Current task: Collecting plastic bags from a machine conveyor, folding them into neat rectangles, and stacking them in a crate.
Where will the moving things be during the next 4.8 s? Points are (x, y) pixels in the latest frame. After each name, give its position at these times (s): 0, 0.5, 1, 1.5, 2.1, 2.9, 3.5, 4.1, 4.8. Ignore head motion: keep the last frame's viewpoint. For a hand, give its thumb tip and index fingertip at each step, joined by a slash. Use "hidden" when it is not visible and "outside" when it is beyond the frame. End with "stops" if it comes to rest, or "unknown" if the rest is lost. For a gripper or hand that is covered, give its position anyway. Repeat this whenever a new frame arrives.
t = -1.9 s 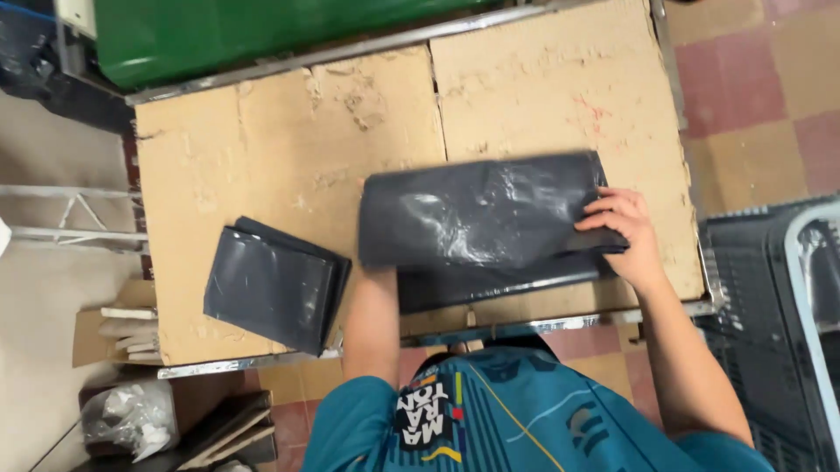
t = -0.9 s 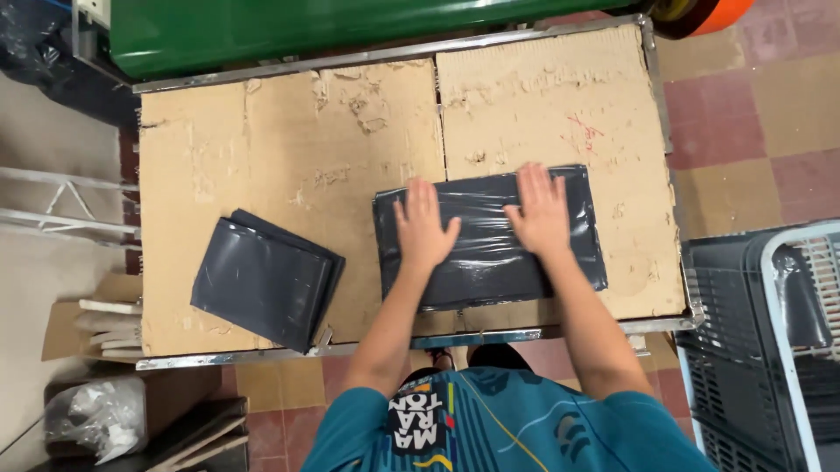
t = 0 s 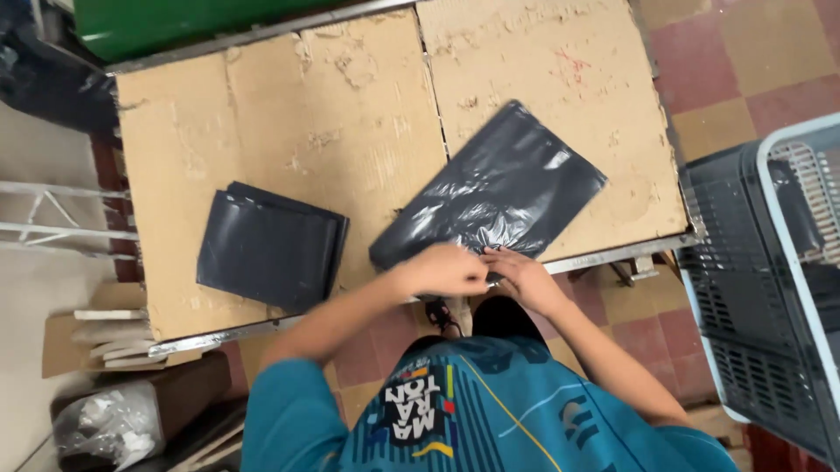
black plastic bag: (496, 197) (529, 193) (545, 198) (466, 217) (262, 234) (253, 239) (286, 259) (823, 258) (734, 212)
black plastic bag: (272, 246) (272, 246) (272, 246) (281, 246) (288, 240) (274, 243) (300, 253) hidden hidden
left hand: (492, 288)/(475, 287) (470, 188)/(455, 198) (499, 191)/(488, 184) (213, 232)/(198, 235) (157, 250)/(189, 238) (239, 240)/(194, 218) (273, 233)/(260, 222) (477, 240)/(478, 226) (498, 256)/(496, 249)
right hand: (492, 280)/(483, 268) (559, 238)/(554, 235) (561, 224)/(575, 221) (509, 207)/(512, 208) (313, 243)/(314, 230) (257, 313)/(245, 268) (315, 242)/(309, 200) (835, 294)/outside (728, 243)/(731, 239)

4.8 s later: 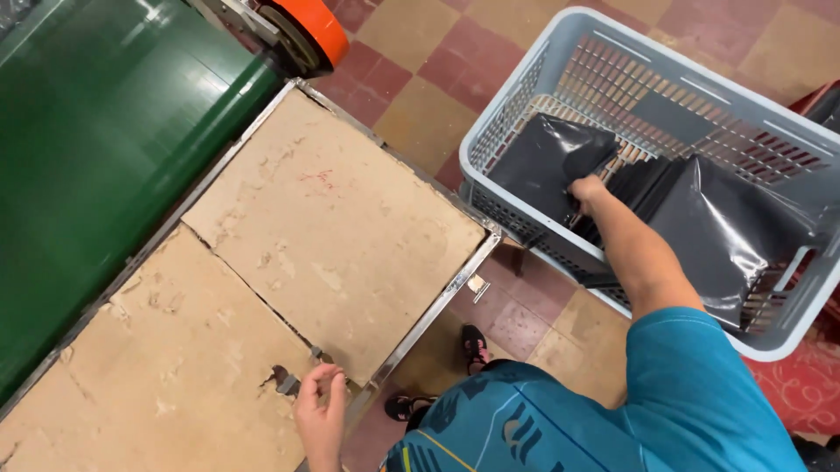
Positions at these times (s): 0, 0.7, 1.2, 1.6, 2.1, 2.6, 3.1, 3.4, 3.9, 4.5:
black plastic bag: (549, 164) (551, 164) (536, 179) (536, 179) hidden hidden hidden hidden hidden hidden
black plastic bag: hidden hidden outside outside outside outside outside outside (141, 136) (183, 311)
left hand: (337, 376)/(337, 368) (323, 383)/(320, 373) (266, 439)/(266, 439) outside outside (150, 384)/(154, 377) (74, 337)/(89, 336) (30, 334)/(62, 324) (29, 404)/(53, 393) outside
right hand: (565, 189)/(565, 183) (561, 184)/(579, 191) (400, 236)/(397, 205) (279, 365)/(279, 335) (275, 373)/(277, 343) (253, 310)/(261, 286) (209, 220)/(224, 214) (185, 188)/(197, 190) (238, 209)/(267, 203) (269, 417)/(250, 401)

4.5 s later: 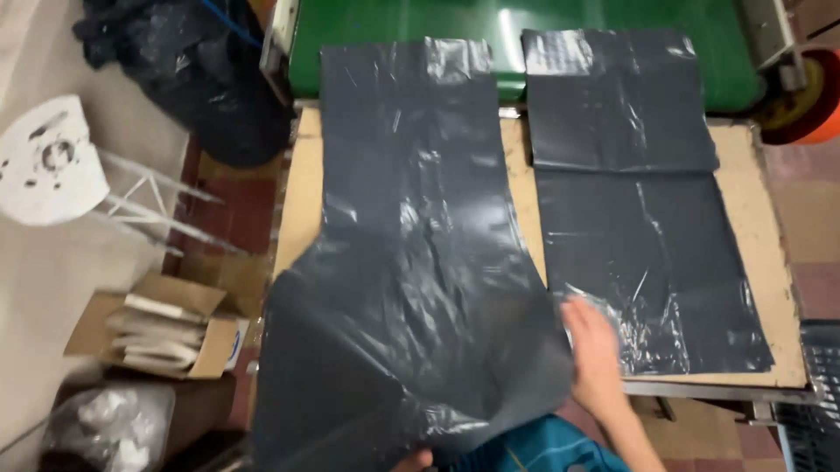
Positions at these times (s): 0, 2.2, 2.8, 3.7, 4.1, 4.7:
black plastic bag: (415, 262) (417, 270) (415, 288) (425, 332) (447, 296) (431, 301)
black plastic bag: (633, 203) (633, 203) (633, 203) (633, 203) (633, 203) (673, 255)
left hand: (414, 434)/(409, 419) (316, 222)/(308, 212) (434, 256)/(428, 226) (402, 308)/(409, 322) (389, 295)/(376, 297) (592, 397)/(604, 346)
right hand: (558, 339)/(562, 314) (500, 290)/(491, 285) (401, 259)/(410, 227) (443, 384)/(432, 373) (483, 317)/(477, 323) (722, 319)/(765, 318)

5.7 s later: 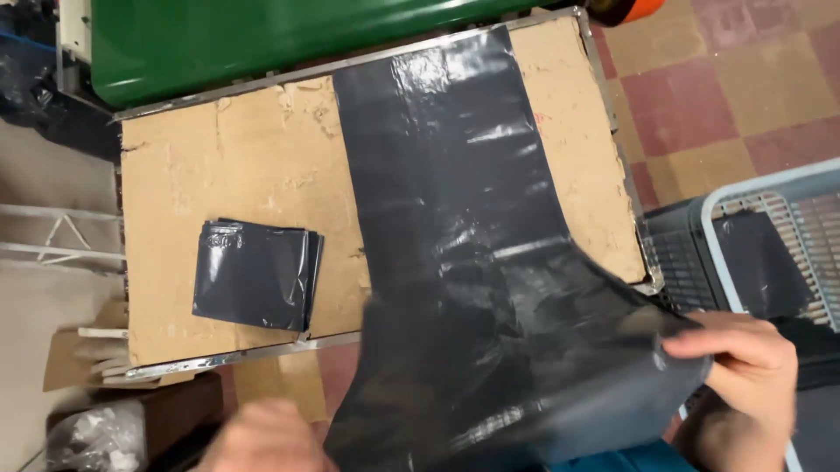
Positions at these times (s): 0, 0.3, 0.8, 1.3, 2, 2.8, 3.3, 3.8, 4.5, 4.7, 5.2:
black plastic bag: (472, 262) (441, 189) (458, 164) (453, 162) (464, 217) (468, 215) (468, 210) (465, 210) (493, 218) (501, 214) (413, 230)
left hand: (314, 454)/(324, 460) (300, 133)/(309, 122) (357, 105)/(342, 107) (424, 123)/(437, 126) (371, 204)/(356, 190) (447, 212)/(432, 176) (432, 298)/(422, 279) (426, 290)/(419, 292) (432, 216)/(420, 222) (446, 210)/(421, 204) (297, 291)/(276, 290)
right hand: (673, 346)/(671, 344) (570, 105)/(565, 98) (512, 75)/(531, 66) (488, 53)/(499, 39) (562, 225)/(543, 216) (460, 204)/(467, 167) (456, 275)/(450, 229) (452, 295)/(443, 263) (531, 246)/(530, 256) (533, 245)/(537, 251) (412, 252)/(414, 231)

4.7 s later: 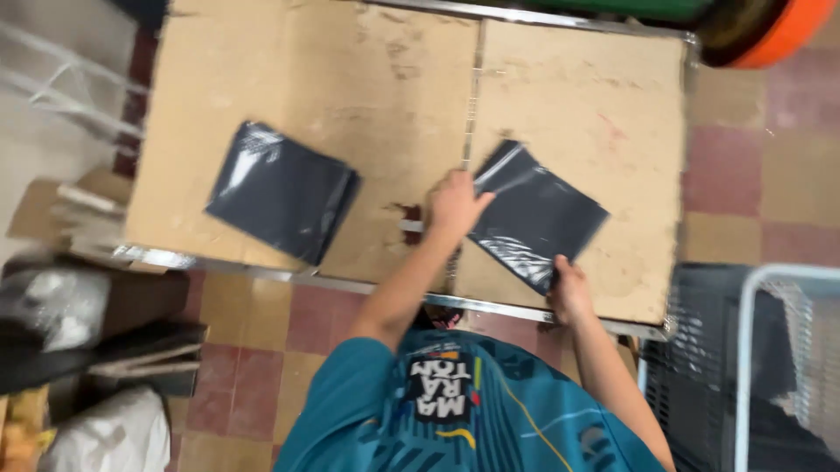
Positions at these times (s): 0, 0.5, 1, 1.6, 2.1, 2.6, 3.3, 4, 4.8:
black plastic bag: (282, 193) (282, 193) (286, 188) (329, 220) hidden hidden hidden hidden hidden
black plastic bag: (535, 216) (437, 204) (286, 180) (335, 219) (837, 393) (721, 327) (742, 340) hidden hidden
left hand: (491, 194)/(468, 180) (340, 223)/(316, 215) (230, 168)/(210, 171) (315, 191)/(309, 177) (526, 282)/(531, 261) (491, 273)/(493, 261) (489, 275)/(488, 264) (349, 284)/(344, 292) (264, 157)/(269, 157)
right hand: (558, 256)/(557, 263) (449, 224)/(457, 204) (331, 205)/(343, 192) (355, 218)/(391, 161) (838, 431)/outside (717, 353)/(720, 353) (732, 355)/(743, 379) (491, 226)/(513, 204) (420, 225)/(465, 196)

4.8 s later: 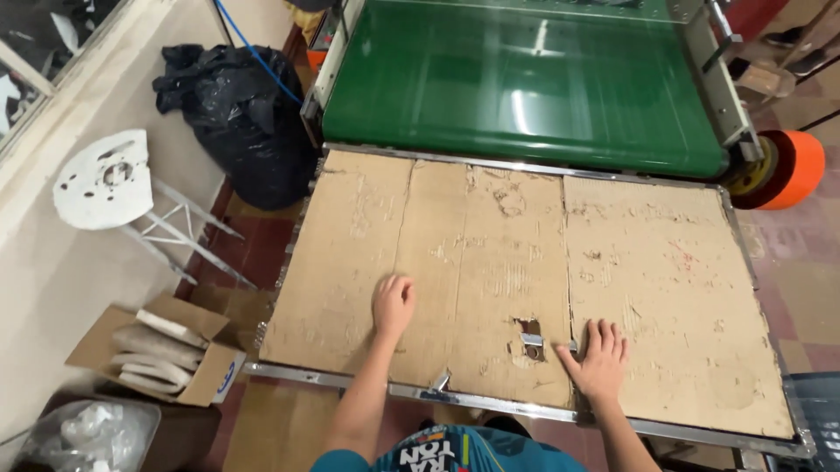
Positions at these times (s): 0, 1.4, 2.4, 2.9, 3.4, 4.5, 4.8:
black plastic bag: hidden hidden hidden hidden (455, 52) (396, 276) (399, 286)
left hand: (409, 287)/(412, 288) (417, 295)/(413, 298) (430, 241)/(427, 242) (440, 174)/(443, 185) (429, 147)/(435, 156) (388, 432)/(404, 452) (412, 404)/(411, 381)
right hand: (556, 346)/(592, 319) (553, 349)/(592, 320) (591, 270)/(591, 267) (597, 202)/(589, 204) (600, 164)/(586, 171) (522, 357)/(488, 357) (483, 393)/(503, 373)

